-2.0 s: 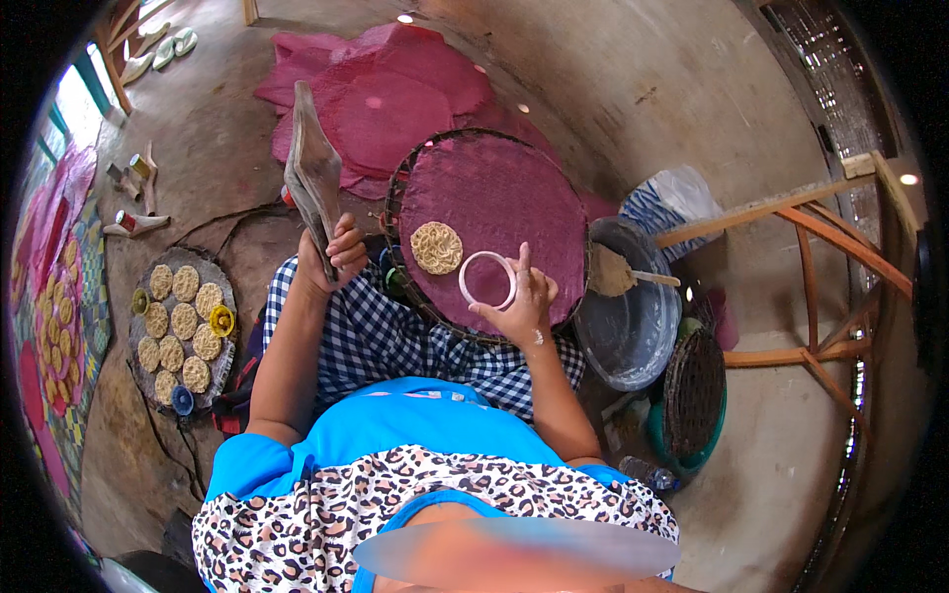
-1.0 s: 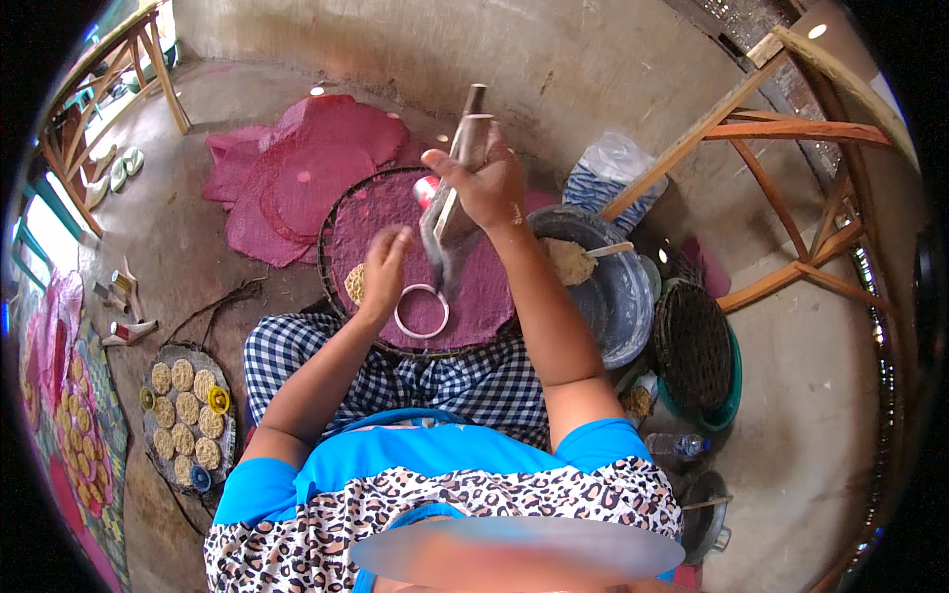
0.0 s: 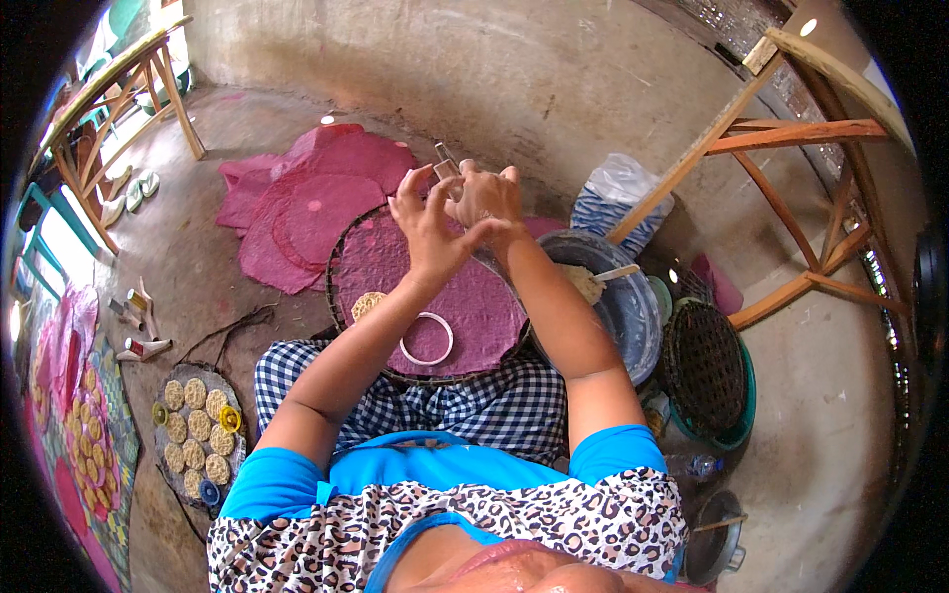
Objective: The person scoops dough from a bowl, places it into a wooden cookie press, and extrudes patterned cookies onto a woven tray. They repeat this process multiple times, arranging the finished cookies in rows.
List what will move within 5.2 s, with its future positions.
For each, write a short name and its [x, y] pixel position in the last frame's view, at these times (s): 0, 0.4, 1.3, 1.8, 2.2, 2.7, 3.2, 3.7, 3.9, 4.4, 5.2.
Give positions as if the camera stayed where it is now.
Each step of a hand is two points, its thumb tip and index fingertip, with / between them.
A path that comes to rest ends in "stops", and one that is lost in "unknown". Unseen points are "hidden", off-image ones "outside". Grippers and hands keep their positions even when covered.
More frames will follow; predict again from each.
wooden press barrel with red tube: [446, 175] [446, 180] [456, 252] [423, 221] [446, 235] [439, 225] [402, 187] [414, 177] [423, 175] [442, 243] [414, 292]
wooden press plunger: [452, 178] [453, 184] [476, 247] [440, 196] [466, 209] [480, 232] [499, 242] [477, 251] stops
left hand: [485, 218]/[455, 183] [476, 207]/[428, 169] [464, 265]/[461, 231] [433, 226]/[430, 214] [449, 230]/[449, 213] [434, 226]/[432, 211] [433, 194]/[434, 181] [451, 176]/[452, 166] [456, 176]/[455, 166] [480, 235]/[469, 218] [460, 275]/[452, 243]
right hand: [444, 196]/[466, 175] [450, 205]/[469, 175] [470, 178]/[467, 166] [452, 264]/[470, 243] [477, 253]/[478, 259] [487, 266]/[484, 278] [520, 266]/[486, 288] [501, 277]/[502, 257] [491, 278]/[495, 254] [467, 262]/[469, 244] [463, 241]/[460, 231]

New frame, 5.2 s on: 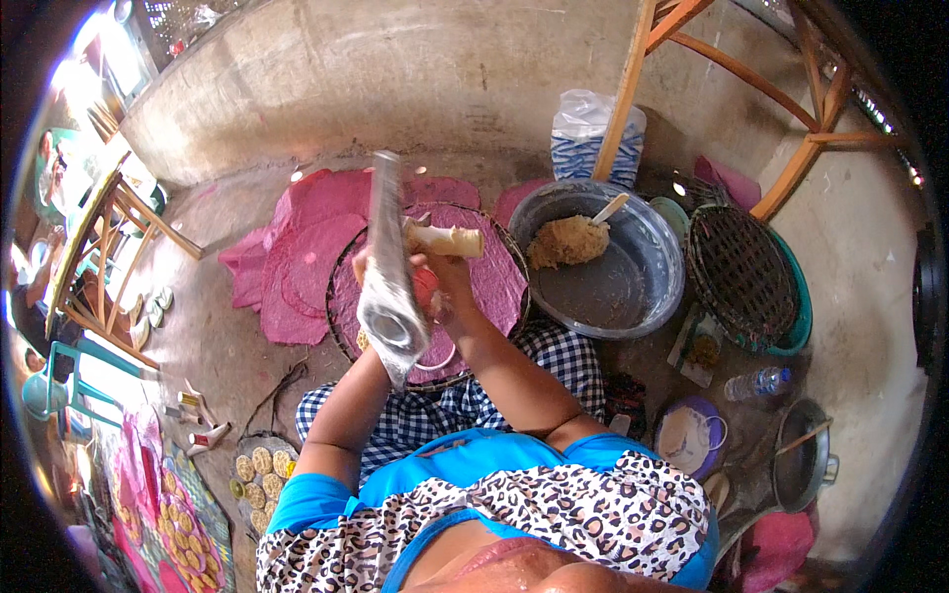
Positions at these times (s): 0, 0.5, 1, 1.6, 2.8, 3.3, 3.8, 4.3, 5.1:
wooden press barrel with red tube: [390, 308] [322, 265] [453, 212] [462, 206] [177, 397] [170, 389] [168, 397] hidden hidden
wooden press plunger: [437, 240] [406, 227] hidden hidden [257, 409] [249, 411] [252, 421] hidden hidden
wooden-handled spatula: [609, 209] [609, 209] [609, 209] [609, 209] [609, 209] [590, 209] [615, 217] [622, 230] [638, 236]
left hand: [428, 277]/[409, 250] [349, 235]/[339, 211] [443, 185]/[447, 173] [462, 194]/[458, 177] [195, 389]/[191, 365] [190, 398]/[186, 378] [189, 403]/[185, 383] unknown
right hand: [418, 244]/[416, 236] [431, 261]/[433, 255] [460, 203]/[476, 177] [465, 266]/[472, 203] [591, 272]/[600, 263] [591, 214]/[593, 215] [619, 210]/[622, 212] [629, 229]/[632, 232] [615, 246]/[619, 250]

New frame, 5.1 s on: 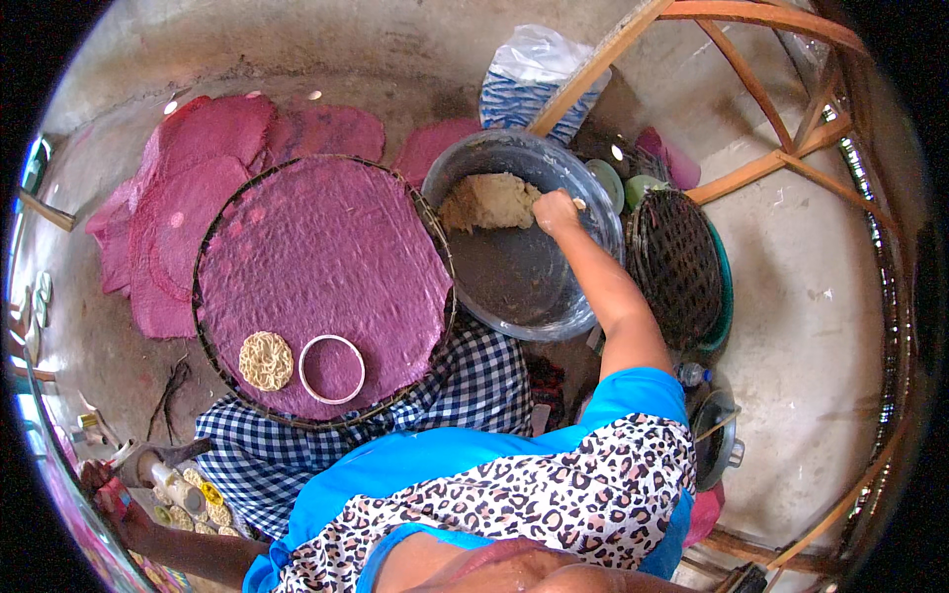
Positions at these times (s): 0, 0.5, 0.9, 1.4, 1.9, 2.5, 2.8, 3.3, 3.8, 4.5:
wooden-handled spatula: [572, 205] [559, 209] [505, 227] [521, 231] [544, 193] [555, 196] stops
right hand: [544, 212]/[547, 216] [526, 221]/[529, 225] [498, 228]/[500, 230] [529, 234]/[527, 224] [551, 179]/[551, 180] [473, 243]/[495, 228] [461, 243]/[471, 234] [483, 228]/[485, 229] [473, 242]/[475, 240] [467, 237]/[467, 232]

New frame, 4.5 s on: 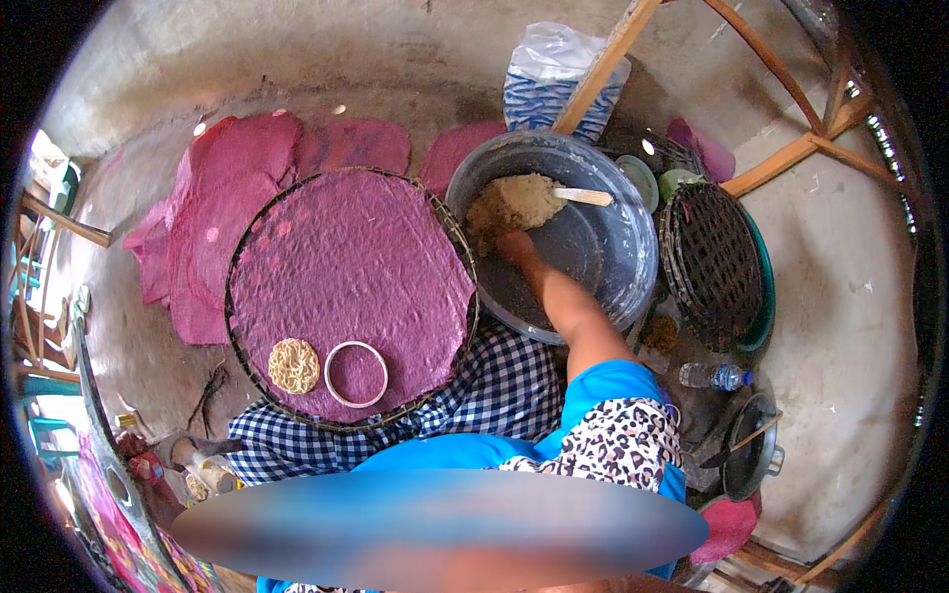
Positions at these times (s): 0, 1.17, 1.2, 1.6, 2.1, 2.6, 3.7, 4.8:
wooden press barrel with red tube: [122, 486] [145, 478] [144, 479] [149, 474] [149, 475] [151, 472] [148, 486] [229, 389]
wooden press plunger: [199, 464] [208, 484] [207, 486] [212, 490] [212, 490] [213, 486] [214, 472] [263, 465]
handful of dough: [495, 240] hidden hidden hidden hidden hidden [534, 223] [557, 328]
left hand: [130, 458]/[119, 438] [150, 467]/[136, 429] [145, 472]/[135, 431] [145, 468]/[136, 425] [148, 466]/[135, 426] [150, 462]/[135, 425] [150, 467]/[132, 441] [247, 385]/[213, 349]
right hand: [500, 241]/[499, 236] [503, 240]/[501, 224] [502, 240]/[500, 225] [493, 251]/[494, 238] [496, 241]/[497, 222] [501, 234]/[498, 220] [528, 207]/[524, 208] [539, 315]/[556, 267]

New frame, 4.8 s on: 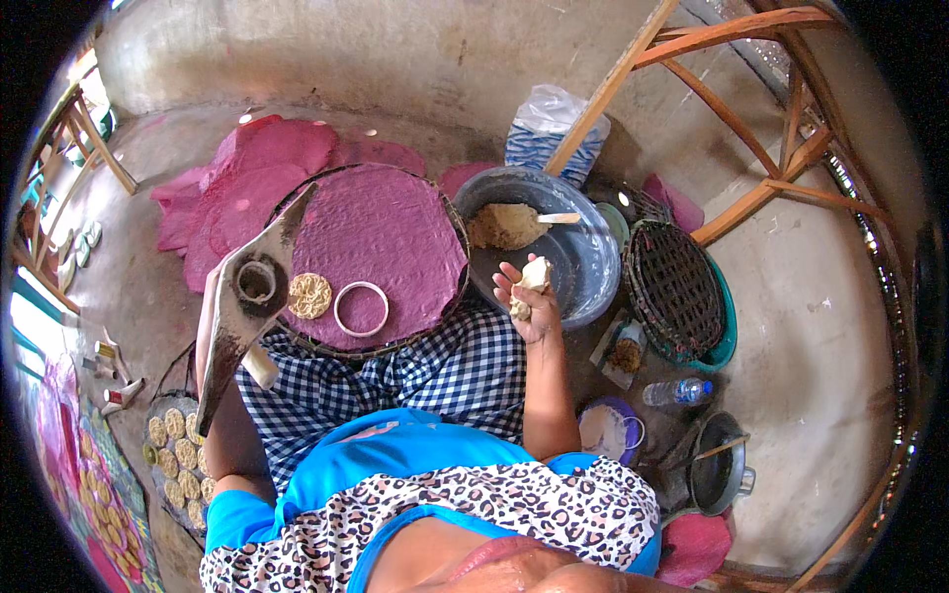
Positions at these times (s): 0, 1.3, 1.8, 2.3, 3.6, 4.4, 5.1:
wooden press barrel with red tube: [255, 285] [360, 315] [357, 317] [364, 312] [329, 286] [348, 296] [352, 292]
wooden press plunger: [258, 365] hidden hidden [338, 384] [343, 373] [323, 376] [330, 376]
handful of dough: [531, 285] [378, 271] [377, 282] [384, 297] [339, 276] [353, 289] [357, 286]
left hand: [274, 283]/[255, 248] [373, 317]/[362, 288] [371, 315]/[359, 283] [365, 316]/[357, 283] [346, 280]/[331, 248] [351, 305]/[337, 281] [355, 300]/[343, 276]
right hand: [517, 287]/[534, 255] [362, 302]/[383, 233] [357, 311]/[380, 254] [374, 321]/[390, 283] [439, 316]/[406, 246] [400, 362]/[368, 262] [404, 366]/[367, 273]

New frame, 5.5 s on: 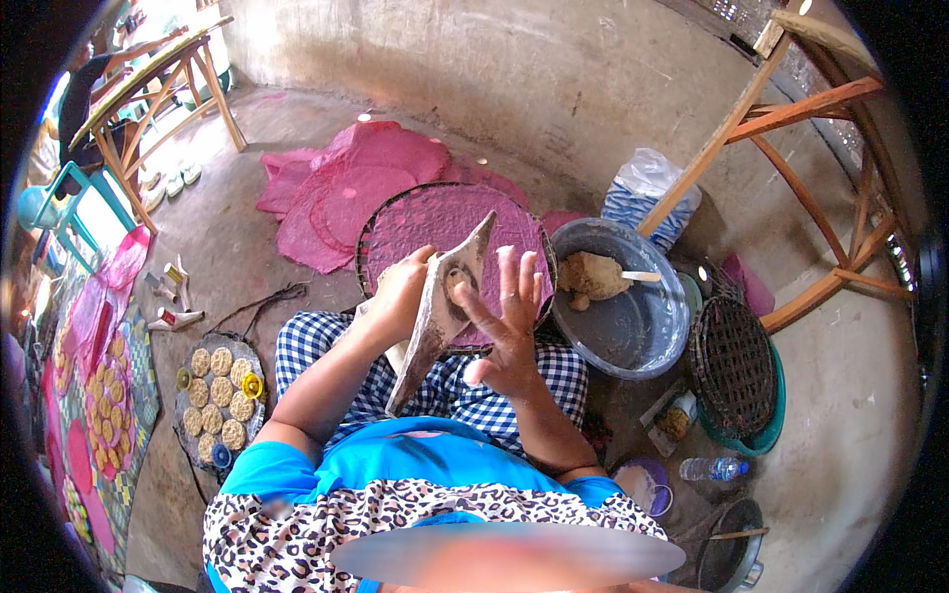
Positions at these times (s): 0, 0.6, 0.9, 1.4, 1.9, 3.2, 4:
wooden press barrel with red tube: [451, 294] [426, 249] [438, 240] [441, 252] [456, 256] [409, 290] [446, 320]
wooden press plunger: [397, 356] [413, 361] [495, 351] [520, 307] [513, 323] [460, 294] [466, 369]
handful of dough: [458, 283] [433, 244] hidden hidden hidden hidden hidden
left hand: [446, 298]/[444, 274] [456, 289]/[470, 257] [478, 255]/[495, 238] [440, 282]/[438, 258] [432, 278]/[437, 265] [408, 311]/[412, 289] [433, 322]/[438, 312]
right hand: [464, 373]/[459, 282] [554, 296]/[534, 264] [507, 303]/[476, 300] [538, 265]/[517, 252] [540, 288]/[555, 253] [533, 300]/[540, 281] [539, 314]/[538, 226]

